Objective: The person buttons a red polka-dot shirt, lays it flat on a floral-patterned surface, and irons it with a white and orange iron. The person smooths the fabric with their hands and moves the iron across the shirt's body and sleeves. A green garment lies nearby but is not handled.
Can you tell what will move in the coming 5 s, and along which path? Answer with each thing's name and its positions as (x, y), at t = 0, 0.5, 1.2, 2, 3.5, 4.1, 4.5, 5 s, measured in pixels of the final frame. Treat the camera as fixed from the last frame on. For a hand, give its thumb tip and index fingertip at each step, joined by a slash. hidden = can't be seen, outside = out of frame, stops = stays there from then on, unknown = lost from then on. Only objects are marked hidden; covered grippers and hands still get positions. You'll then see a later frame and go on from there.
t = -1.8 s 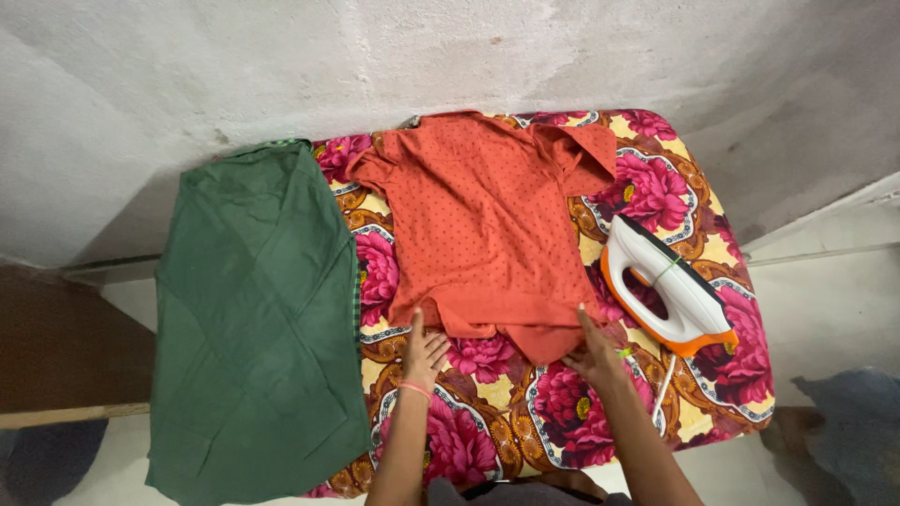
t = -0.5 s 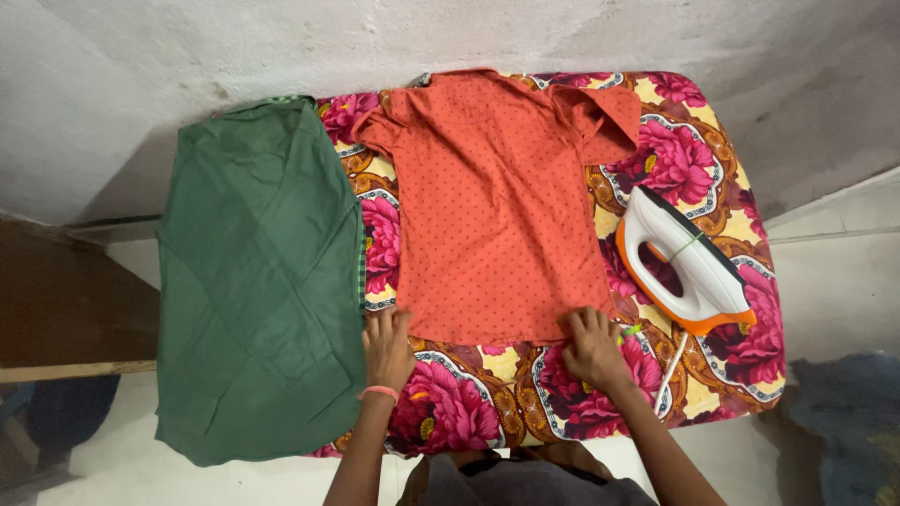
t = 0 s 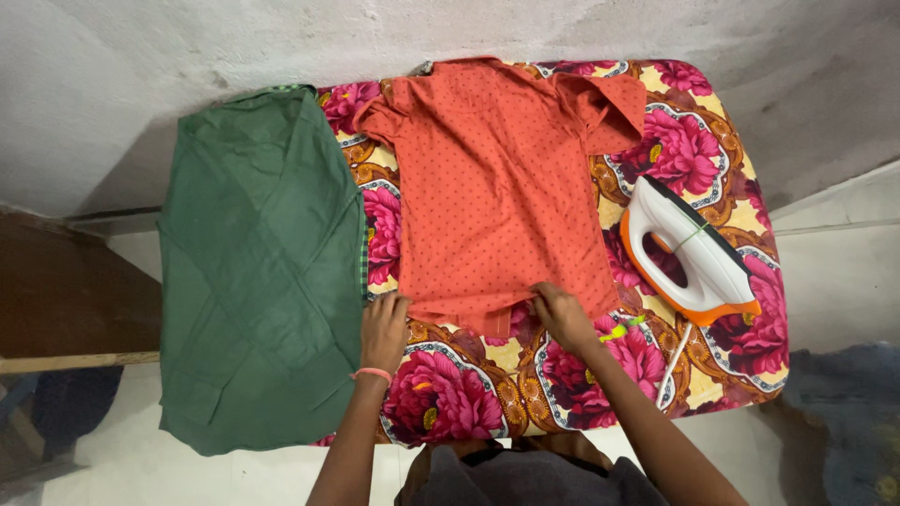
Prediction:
red polka-dot shirt: (496, 200) (503, 200) (492, 221) (488, 232) (487, 240) (502, 222) (505, 238) (504, 232)
left hand: (405, 318)/(409, 301) (402, 303)/(396, 289) (391, 347)/(394, 327) (509, 222)/(502, 204) (383, 189)/(369, 180) (479, 162)/(478, 150) (436, 178)/(442, 157) (433, 161)/(435, 151)
right hand: (532, 303)/(532, 294) (510, 328)/(499, 300) (536, 353)/(521, 328) (573, 193)/(583, 180) (489, 202)/(502, 170) (491, 211)/(503, 182) stops

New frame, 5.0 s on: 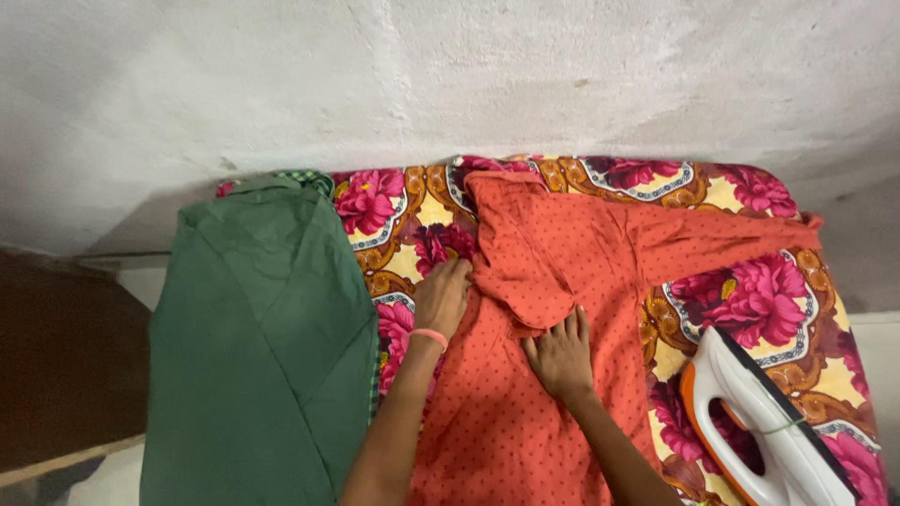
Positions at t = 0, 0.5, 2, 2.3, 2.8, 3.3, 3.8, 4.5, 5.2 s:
white and orange iron: (762, 426) (762, 426) (762, 426) (762, 426) (762, 426) (762, 426) (775, 442) (603, 400) (626, 380)
left hand: (460, 277)/(463, 267) (262, 250)/(234, 242) (478, 400)/(452, 367) (432, 451)/(402, 424) (414, 472)/(404, 466) outside/(518, 462) outside/(538, 462) (544, 447)/(525, 394) (539, 446)/(520, 393)
right hand: (524, 334)/(541, 299) (523, 329)/(539, 290) (577, 412)/(614, 384) (624, 466)/(663, 449) (638, 492)/(672, 476) outside/(568, 471) (710, 440)/(733, 415) (589, 392)/(598, 353) (620, 368)/(641, 334)

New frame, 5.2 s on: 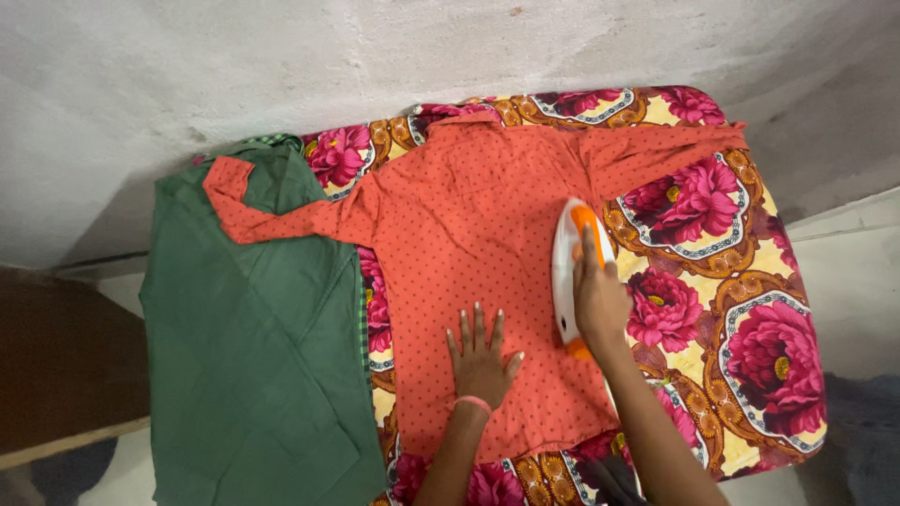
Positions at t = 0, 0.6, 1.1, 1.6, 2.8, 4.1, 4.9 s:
white and orange iron: (585, 274) (541, 263) (569, 265) (583, 321) (494, 308) (599, 352) (505, 376)
left hand: (520, 352)/(497, 311) (506, 272)/(499, 238) (442, 307)/(409, 286) (441, 318)/(414, 293) (445, 335)/(440, 297) (515, 354)/(489, 319) (436, 375)/(392, 355)
right hand: (578, 264)/(592, 231) (537, 269)/(543, 229) (562, 267)/(571, 228) (578, 323)/(590, 285) (481, 302)/(483, 264) (588, 348)/(596, 310) (488, 385)/(476, 350)

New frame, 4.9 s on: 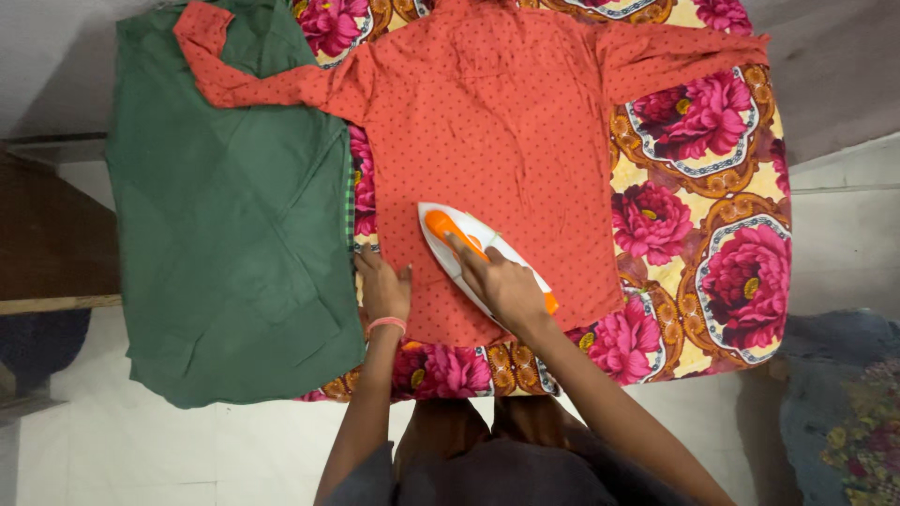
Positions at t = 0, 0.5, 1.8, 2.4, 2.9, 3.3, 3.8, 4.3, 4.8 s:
white and orange iron: (481, 263) (472, 275) (548, 233) (575, 230) (585, 224) (596, 220) (685, 227) (768, 187) (748, 205)
left hand: (410, 266)/(367, 242) (405, 289)/(396, 297) (471, 248)/(442, 212) (487, 255)/(466, 215) (486, 256)/(466, 215) (485, 256)/(466, 216) (494, 250)/(469, 216) (555, 198)/(531, 158) (574, 158)/(556, 117)
right hand: (462, 271)/(454, 235) (459, 286)/(445, 253) (534, 222)/(541, 185) (565, 213)/(581, 177) (580, 210)/(599, 172) (588, 213)/(605, 175) (690, 215)/(733, 169) (716, 209)/(721, 165) (705, 116)/(718, 92)

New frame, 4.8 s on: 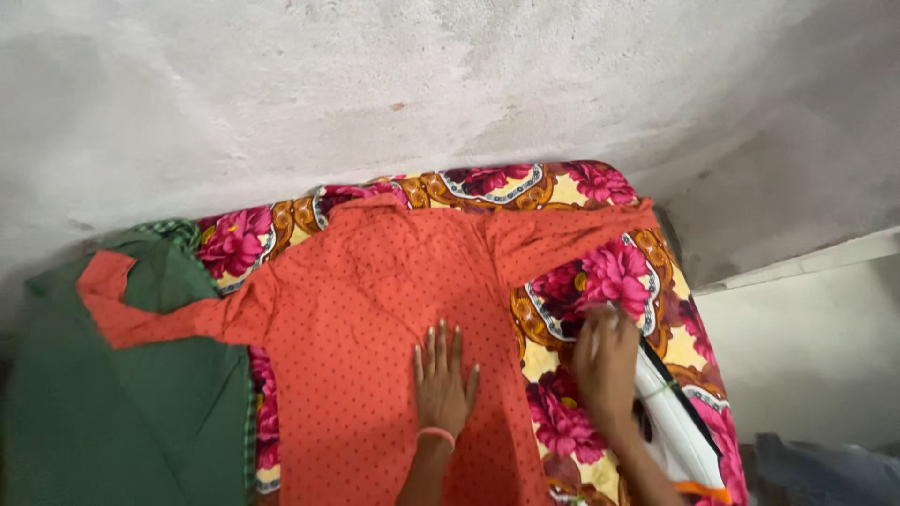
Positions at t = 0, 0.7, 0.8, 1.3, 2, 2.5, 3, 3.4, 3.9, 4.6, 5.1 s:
red polka-dot shirt: (394, 365) (393, 358) (389, 366) (399, 373) (391, 378) (390, 374) (392, 384) stops
white and orange iron: (675, 422) (675, 422) (675, 422) (675, 422) (675, 422) (675, 422) (675, 422) (675, 422) (659, 401) (554, 419) (424, 452)
left hand: (478, 362)/(453, 325) (462, 353)/(448, 321) (429, 357)/(429, 330) (422, 435)/(391, 412) (355, 485)/(364, 463) (351, 496)/(353, 473) (355, 503)/(344, 475) (424, 456)/(403, 413) (441, 457)/(419, 415) (436, 458)/(412, 417) (399, 462)/(386, 421)
right hand: (587, 328)/(593, 308) (508, 261)/(523, 266) (433, 335)/(454, 313) (480, 419)/(474, 401) (481, 374)/(479, 352) (442, 300)/(451, 258) (416, 334)/(433, 289) (426, 453)/(440, 409) (594, 426)/(612, 395) (560, 430)/(579, 401) (420, 440)/(423, 397)

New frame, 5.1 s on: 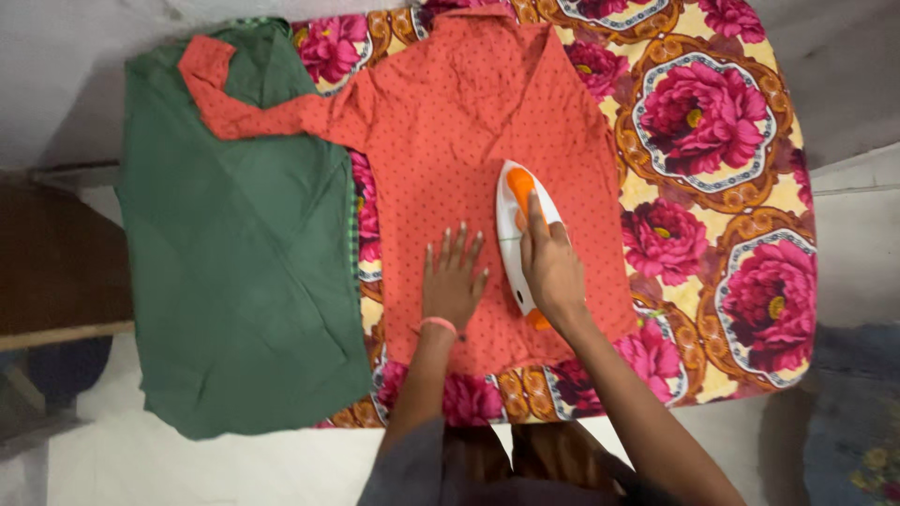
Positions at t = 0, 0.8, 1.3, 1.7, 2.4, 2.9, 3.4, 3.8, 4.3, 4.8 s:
white and orange iron: (532, 242) (548, 155) (552, 115) (547, 183) (533, 206) (529, 186) (538, 159) (544, 193) (573, 179) (578, 167)
right hand: (527, 233)/(537, 190) (554, 139)/(571, 101) (557, 100)/(573, 59) (547, 180)/(563, 137) (535, 209)/(545, 164) (531, 182)/(544, 138) (535, 149)/(553, 111) (540, 185)/(561, 144) (572, 167)/(596, 128) (579, 156)/(605, 121)

